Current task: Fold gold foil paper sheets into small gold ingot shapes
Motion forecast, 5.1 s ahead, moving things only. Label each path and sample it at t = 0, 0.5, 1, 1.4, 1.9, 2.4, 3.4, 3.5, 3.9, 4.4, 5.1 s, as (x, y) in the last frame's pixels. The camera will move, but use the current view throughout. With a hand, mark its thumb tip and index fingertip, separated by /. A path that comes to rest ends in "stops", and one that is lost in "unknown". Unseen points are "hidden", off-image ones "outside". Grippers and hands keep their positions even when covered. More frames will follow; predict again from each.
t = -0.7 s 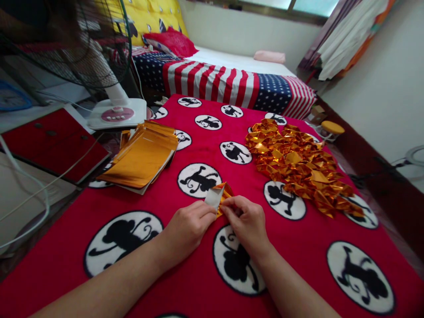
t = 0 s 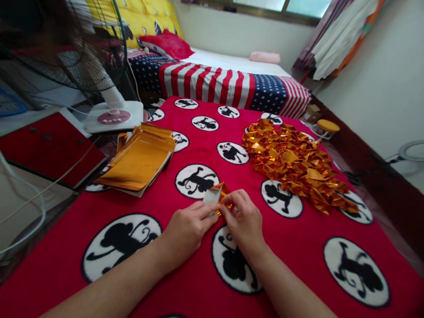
folded gold foil paper: (217, 198) (219, 198) (220, 198) (222, 198) (219, 202) stops
left hand: (213, 222)/(222, 218) (201, 223)/(222, 219) (213, 220)/(223, 216) (205, 220)/(226, 219) (201, 210)/(216, 212) (200, 202)/(213, 208) (215, 224)/(217, 224) (216, 225)/(218, 224) (218, 218)/(221, 220) (216, 215)/(215, 219) (217, 214)/(220, 215)
right hand: (223, 205)/(223, 204) (230, 205)/(224, 209) (231, 215)/(222, 212) (228, 216)/(220, 210) (226, 217)/(221, 212) (225, 217)/(221, 215) (230, 217)/(222, 213) (228, 216)/(222, 214) stops

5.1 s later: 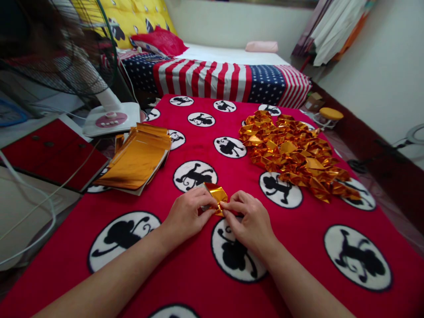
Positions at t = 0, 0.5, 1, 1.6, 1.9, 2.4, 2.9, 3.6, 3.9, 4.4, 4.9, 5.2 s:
left hand: (215, 208)/(219, 208) (216, 208)/(223, 206) (202, 195)/(207, 192) (195, 206)/(208, 207) (195, 207)/(206, 207) (203, 200)/(208, 204) (202, 207)/(211, 205) (207, 197)/(210, 200) (206, 196)/(208, 199) (206, 195)/(206, 198) (208, 194)/(202, 195) (209, 196)/(206, 188)
right hand: (225, 210)/(220, 208) (221, 209)/(220, 207) (223, 208)/(220, 208) (229, 202)/(222, 204) (230, 202)/(222, 204) (231, 202)/(226, 204) (230, 214)/(223, 209) (229, 202)/(225, 205) (229, 200)/(227, 202) (230, 200)/(229, 200) stops

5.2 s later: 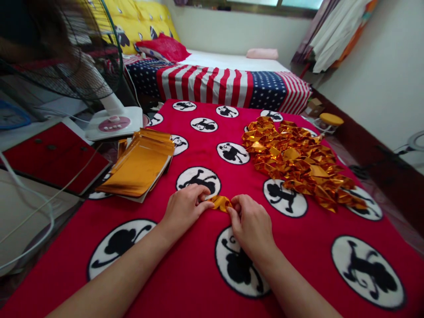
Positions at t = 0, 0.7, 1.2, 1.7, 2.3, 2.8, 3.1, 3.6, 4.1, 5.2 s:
folded gold foil paper: (221, 203) (216, 190) (216, 183) (216, 184) (217, 185) (216, 190) (216, 193) (215, 187) (213, 192) (221, 186)
left hand: (212, 204)/(209, 195) (217, 193)/(217, 189) (223, 187)/(222, 182) (221, 189)/(221, 185) (221, 190)/(222, 187) (217, 182)/(216, 193) (221, 192)/(222, 189) (216, 180)/(214, 180) (216, 182)/(215, 185) (217, 181)/(213, 189)
right hand: (233, 206)/(232, 206) (228, 193)/(227, 196) (226, 185)/(228, 186) (227, 187)/(226, 188) (225, 187)/(225, 188) (225, 188)/(233, 184) (221, 192)/(230, 185) (221, 189)/(220, 188) (225, 189)/(221, 194) (232, 186)/(231, 193)

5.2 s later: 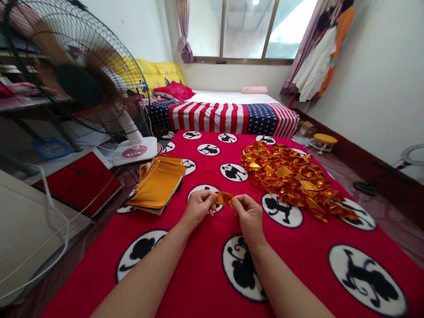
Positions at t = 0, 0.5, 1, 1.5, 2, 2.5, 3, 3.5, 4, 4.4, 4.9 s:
folded gold foil paper: (225, 199) (225, 197) (224, 202) (227, 204) (229, 206) (228, 206) (227, 204) (227, 196) (226, 195) (225, 196) (223, 197)
left hand: (221, 194)/(218, 202) (223, 196)/(223, 199) (223, 196)/(222, 207) (226, 200)/(224, 211) (227, 205)/(225, 214) (225, 201)/(226, 205) (222, 203)/(227, 200) (219, 196)/(221, 195) (220, 197)/(221, 192) (220, 196)/(220, 189) (220, 201)/(221, 189)
right hand: (233, 198)/(233, 204) (234, 197)/(233, 204) (229, 201)/(233, 214) (227, 201)/(226, 204) (230, 199)/(229, 205) (232, 199)/(230, 205) (235, 197)/(230, 192) (244, 193)/(231, 198) (241, 193)/(232, 197) (233, 197)/(230, 197) (231, 198)/(230, 197)

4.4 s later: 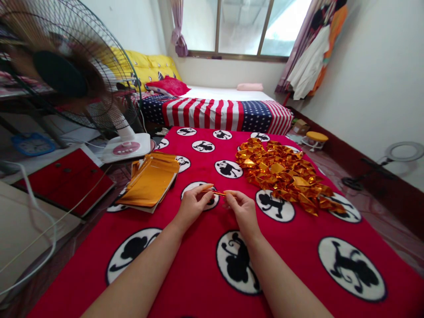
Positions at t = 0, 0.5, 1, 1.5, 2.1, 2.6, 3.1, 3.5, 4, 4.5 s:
folded gold foil paper: (219, 193) (217, 194) (216, 195) (219, 197) (218, 199) stops
left hand: (214, 193)/(214, 186) (214, 198)/(216, 186) (205, 195)/(212, 187) (209, 196)/(214, 189) (208, 197)/(207, 202) stops
right hand: (227, 194)/(224, 193) (225, 195)/(224, 194) (221, 200)/(221, 193) (228, 199)/(222, 197) (230, 199)/(225, 197) (229, 200)/(228, 204) (229, 201)/(228, 207) stops

